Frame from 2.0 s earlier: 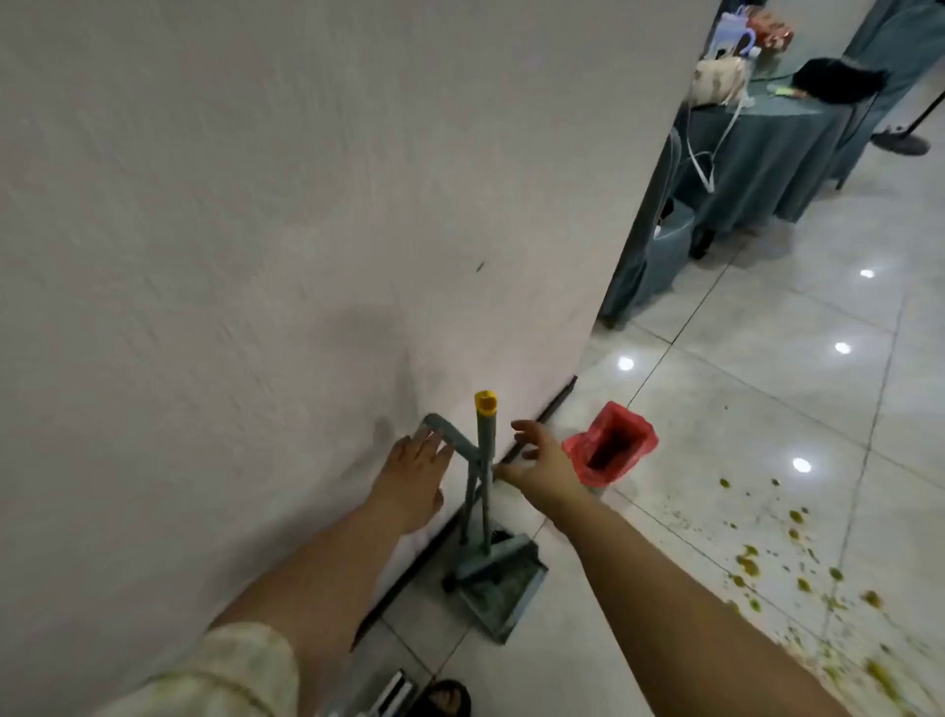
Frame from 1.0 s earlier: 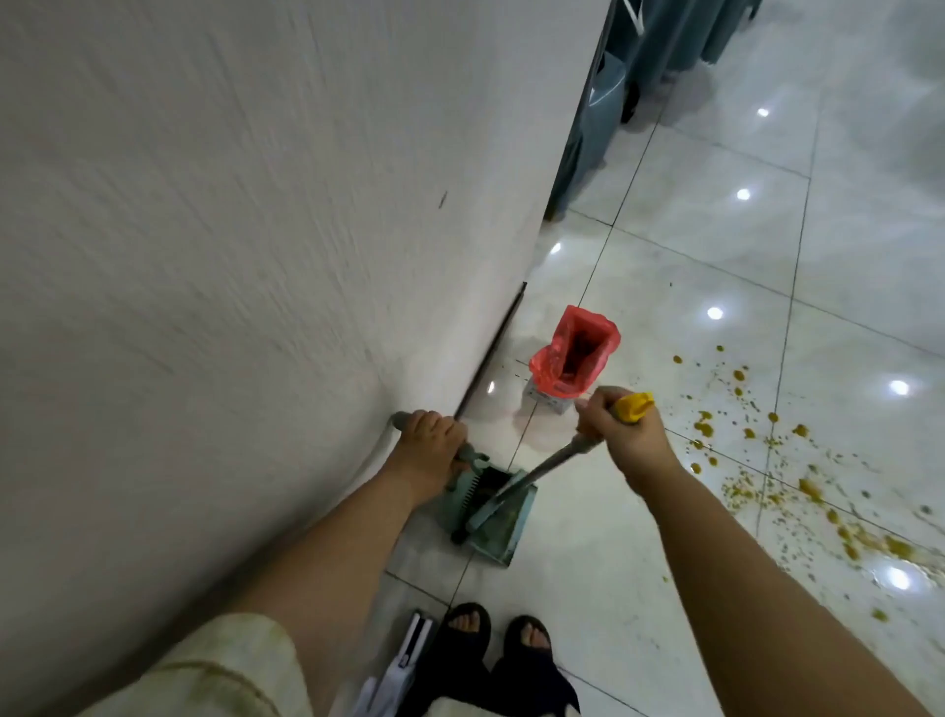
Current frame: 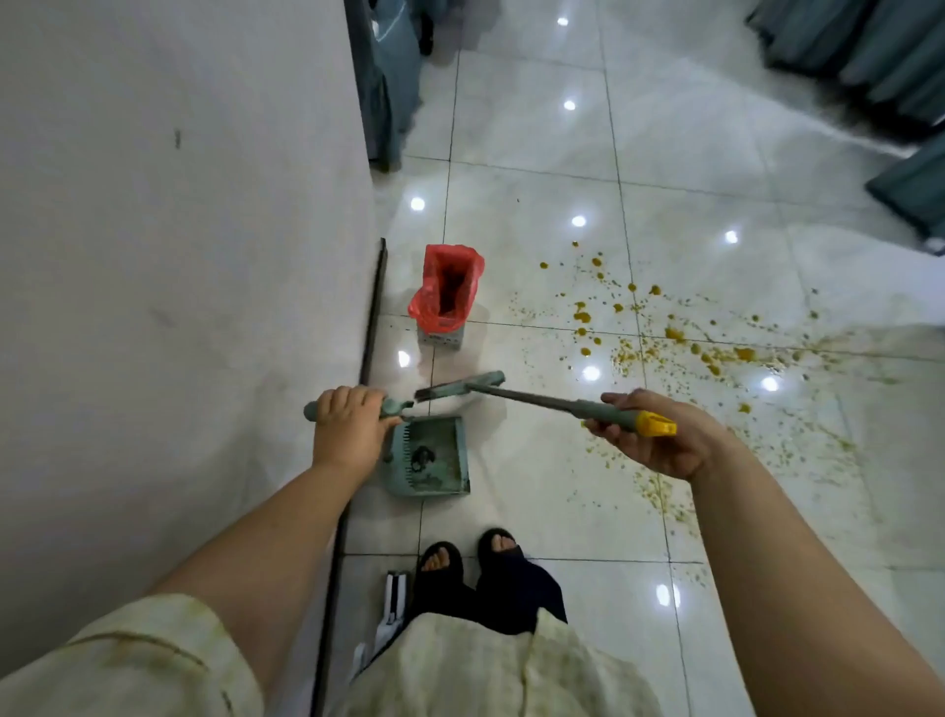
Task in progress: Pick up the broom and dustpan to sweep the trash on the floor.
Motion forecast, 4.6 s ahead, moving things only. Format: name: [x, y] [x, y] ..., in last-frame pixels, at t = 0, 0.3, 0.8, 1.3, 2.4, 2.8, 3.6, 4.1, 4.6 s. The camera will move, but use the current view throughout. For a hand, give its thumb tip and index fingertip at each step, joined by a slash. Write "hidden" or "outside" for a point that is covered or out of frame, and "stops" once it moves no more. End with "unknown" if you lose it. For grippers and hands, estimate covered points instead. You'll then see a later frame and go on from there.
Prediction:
green broom with yellow handle tip: [529, 398] [562, 419] [759, 584] outside outside outside outside outside outside
green long-handled dustpan: [428, 455] [479, 474] [708, 651] outside outside outside outside outside outside
left hand: [395, 411]/[383, 398] [450, 434]/[423, 432] [646, 602]/[616, 598] outside outside outside outside outside outside
right hand: [607, 407]/[593, 408] [588, 509]/[590, 512] outside outside outside outside outside outside outside

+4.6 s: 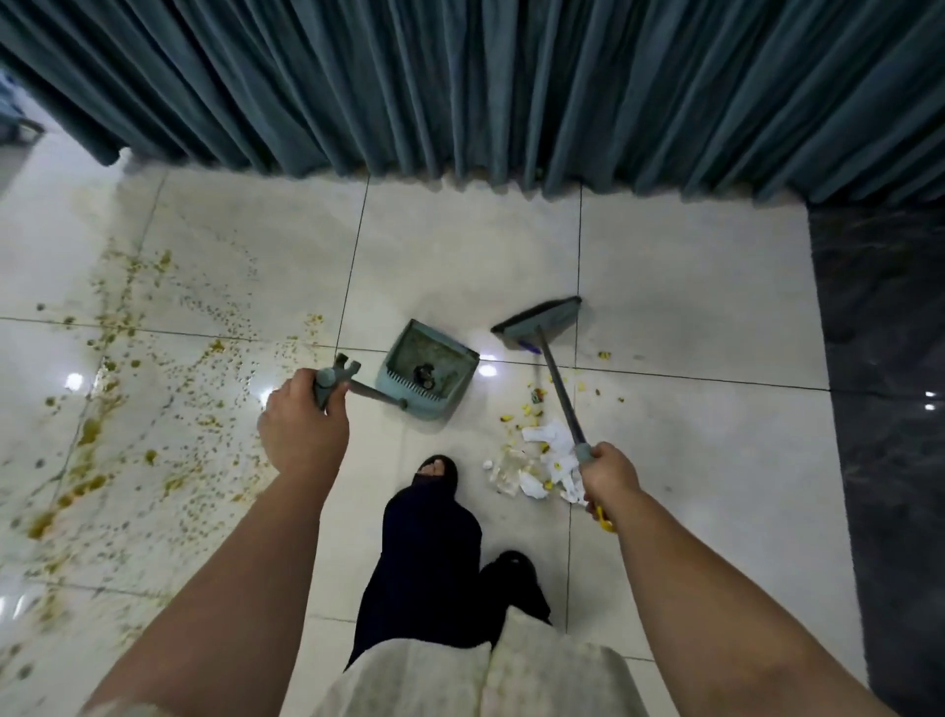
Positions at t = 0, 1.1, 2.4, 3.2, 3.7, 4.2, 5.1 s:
green broom with yellow handle tip: [560, 387] [461, 498] [678, 399] [664, 437] [621, 461] [513, 595] [495, 656]
green long-handled dustpan: [425, 371] [351, 579] [489, 411] [487, 424] [477, 434] [371, 548] [354, 662]
pile of crumpled white tissues and yellow scraps: [540, 460] [540, 460] [540, 460] [540, 460] [540, 460] [529, 493] [497, 556]
small blue-purple wrapper: [530, 347] [536, 406] stops
left hand: [340, 387]/[319, 393] [262, 601]/[236, 616] [425, 388]/[403, 391] [422, 412]/[402, 410] [409, 439]/[388, 438] [303, 553]/[285, 554] [286, 619]/[272, 607]
right hand: [585, 449]/[582, 464] [524, 581]/[523, 561] [675, 512]/[689, 480] [709, 553]/[707, 515] [652, 568]/[645, 533] outside/[540, 685] outside

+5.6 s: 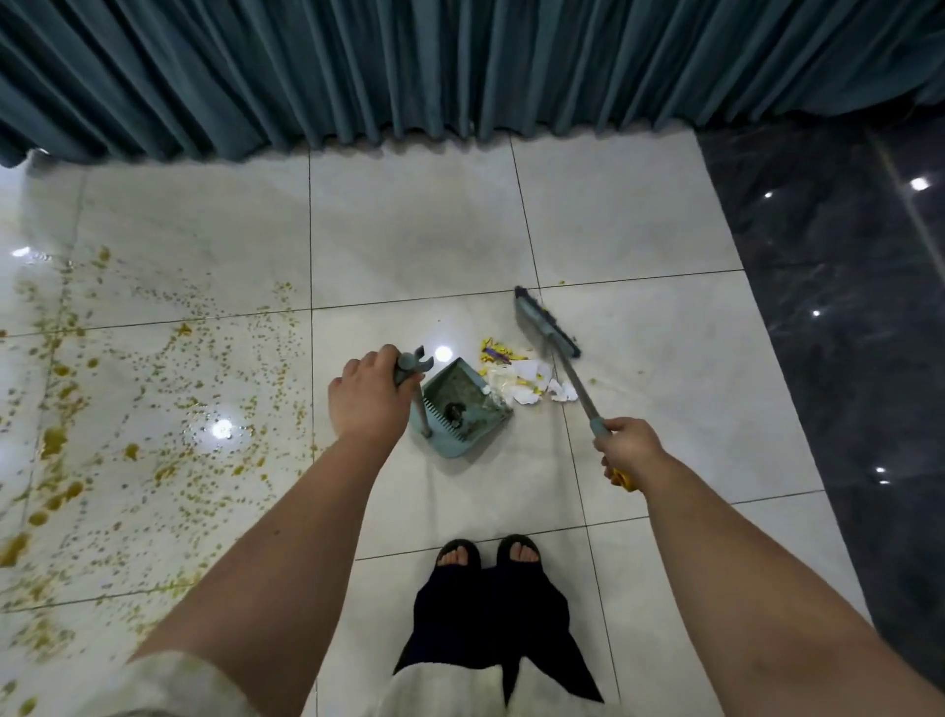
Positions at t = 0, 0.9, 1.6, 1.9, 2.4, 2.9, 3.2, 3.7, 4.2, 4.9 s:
green broom with yellow handle tip: [573, 378] [546, 385] [531, 340] [512, 410] [535, 372] [550, 374] [537, 392] [553, 357] [546, 377] [559, 384]
green long-handled dustpan: [461, 408] [464, 415] [459, 410] [455, 416] [452, 418] [453, 426] [452, 416] stops
pile of crumpled white tissues and yellow scraps: [523, 380] [511, 400] [500, 399] stops
left hand: [412, 370]/[392, 367] [408, 392]/[389, 376] [412, 388]/[394, 374] [416, 382]/[401, 366] [410, 390]/[396, 372] [415, 384]/[401, 367] [412, 390]/[397, 374] [413, 384]/[399, 370] stops
right hand: [602, 441]/[597, 434] [581, 454]/[570, 443] [560, 413]/[558, 400] [547, 461]/[538, 463] [567, 431]/[558, 425] [604, 428]/[593, 433] [569, 451]/[559, 458] [594, 411]/[581, 415] [618, 426]/[606, 436] [627, 432]/[615, 441]

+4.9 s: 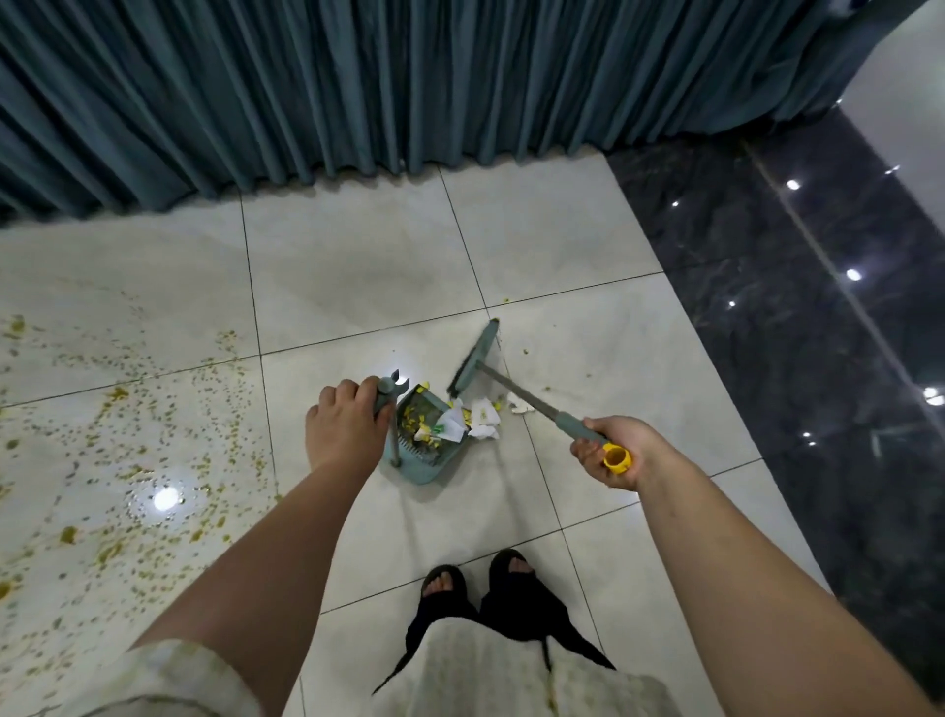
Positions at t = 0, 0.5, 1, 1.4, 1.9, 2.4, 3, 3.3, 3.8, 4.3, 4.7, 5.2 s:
green broom with yellow handle tip: [518, 390] [548, 373] [569, 287] [554, 310] [491, 425] [541, 335] [573, 264] [589, 272] [557, 306] [519, 409] [603, 410] [603, 380]
green long-handled dustpan: [425, 436] [435, 425] [471, 365] [461, 369] [424, 439] [439, 384] [495, 259] [487, 270] [467, 311] [407, 422] [452, 424] [493, 396]
pile of crumpled white tissues and yellow scraps: [467, 421] [470, 415] [470, 415] [470, 415] [456, 427] [463, 399] [495, 393] [495, 393] [495, 393] [465, 417] [480, 416] [519, 386]
left hand: [386, 404]/[372, 391] [393, 380]/[379, 366] [428, 348]/[405, 347] [404, 390]/[380, 393] [377, 405]/[358, 398] [363, 343]/[344, 337] [436, 255]/[417, 249] [435, 258]/[415, 254] [389, 312]/[368, 305] [344, 413]/[328, 402] [400, 413]/[385, 401] [423, 395]/[407, 383]
right hand: [583, 424]/[574, 434] [582, 432]/[573, 435] [594, 330]/[585, 329] [581, 350]/[579, 357] [535, 465]/[539, 479] [575, 391]/[562, 394] [599, 301]/[598, 313] [621, 288]/[629, 307] [585, 348]/[588, 357] [559, 452]/[563, 469] [608, 470]/[603, 476] [607, 424]/[603, 434]

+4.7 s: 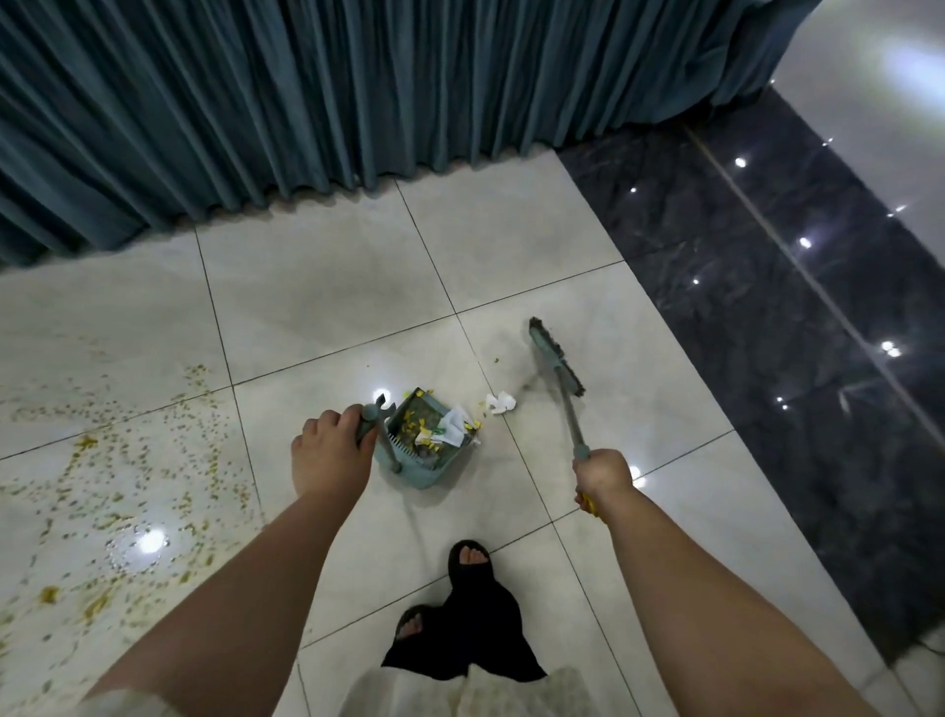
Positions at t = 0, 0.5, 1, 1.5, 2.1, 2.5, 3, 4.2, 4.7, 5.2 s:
green broom with yellow handle tip: [569, 408] [569, 377] [562, 362] [511, 416] [457, 432] [477, 462] [493, 459] [458, 461] [488, 422] [477, 453]
green long-handled dustpan: [424, 439] [462, 407] [457, 415] [445, 430] [359, 494] [350, 513] [373, 495] [379, 508] [384, 486] [379, 502]
pile of crumpled white tissues and yellow scraps: [455, 426] [487, 394] [487, 399] [467, 418] [379, 479] [376, 495] [392, 481] [400, 496] [405, 475] [400, 487]
left hand: [371, 435]/[355, 425] [393, 415]/[376, 404] [400, 415]/[384, 403] [371, 450]/[353, 437] [290, 512]/[271, 507] [289, 511]/[271, 502] [327, 471]/[311, 463] [326, 483]/[309, 473] [321, 479]/[304, 468] [317, 474]/[304, 462]
right hand: [579, 465]/[575, 471] [576, 419]/[574, 430] [598, 391]/[604, 411] [553, 452]/[553, 465] [504, 487]/[507, 479] [544, 503]/[543, 509] [520, 526]/[523, 520] [515, 501]/[514, 514] [505, 483]/[502, 485] [538, 522]/[533, 530]

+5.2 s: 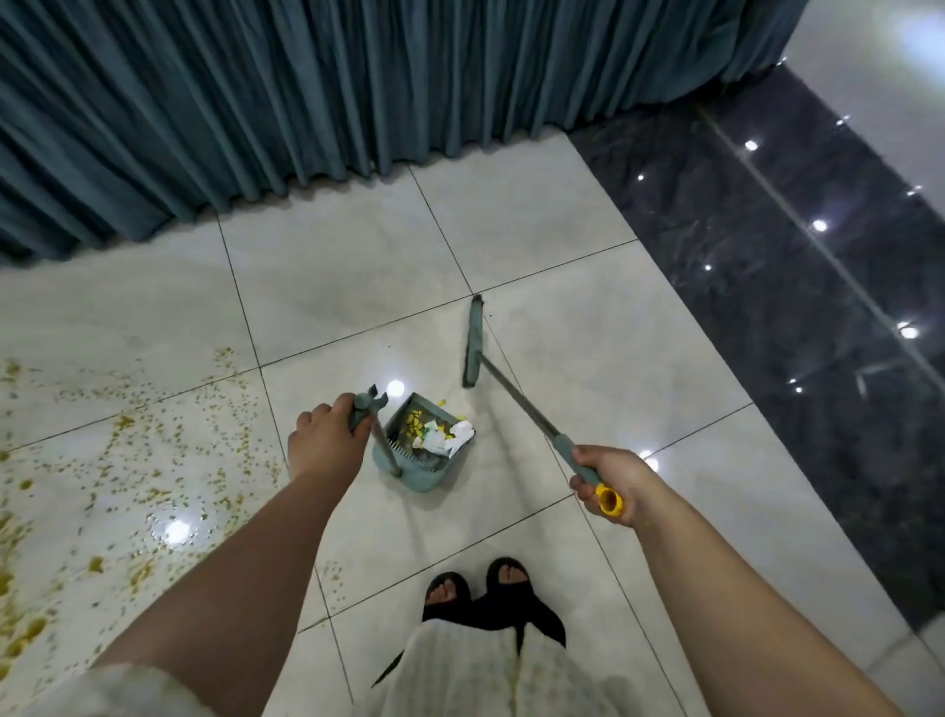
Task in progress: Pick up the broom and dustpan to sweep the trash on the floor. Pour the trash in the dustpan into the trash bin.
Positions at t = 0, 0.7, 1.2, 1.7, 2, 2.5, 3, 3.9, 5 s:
green broom with yellow handle tip: [515, 395] [498, 450] [493, 458] [500, 397] [463, 441] [494, 410] [492, 449] [455, 487] outside
green long-handled dustpan: [422, 444] [409, 468] [407, 473] [407, 469] [406, 466] [406, 469] [404, 485] [455, 571] hidden
pile of crumpled white tissues and yellow scraps: [439, 435] [423, 465] [417, 470] [413, 469] [412, 466] [415, 471] [414, 486] [459, 557] hidden
left hand: [365, 416]/[351, 407] [362, 438]/[344, 429] [357, 442]/[340, 435] [357, 449]/[340, 442] [359, 444]/[339, 437] [358, 448]/[338, 442] [356, 454]/[333, 454] [383, 709]/outside unknown
right hand: [576, 457]/[571, 465] [555, 485]/[553, 495] [532, 512]/[528, 519] [533, 454]/[529, 457] [519, 495]/[516, 507] [532, 464]/[530, 469] [553, 502]/[554, 506] [588, 544]/[551, 506] outside

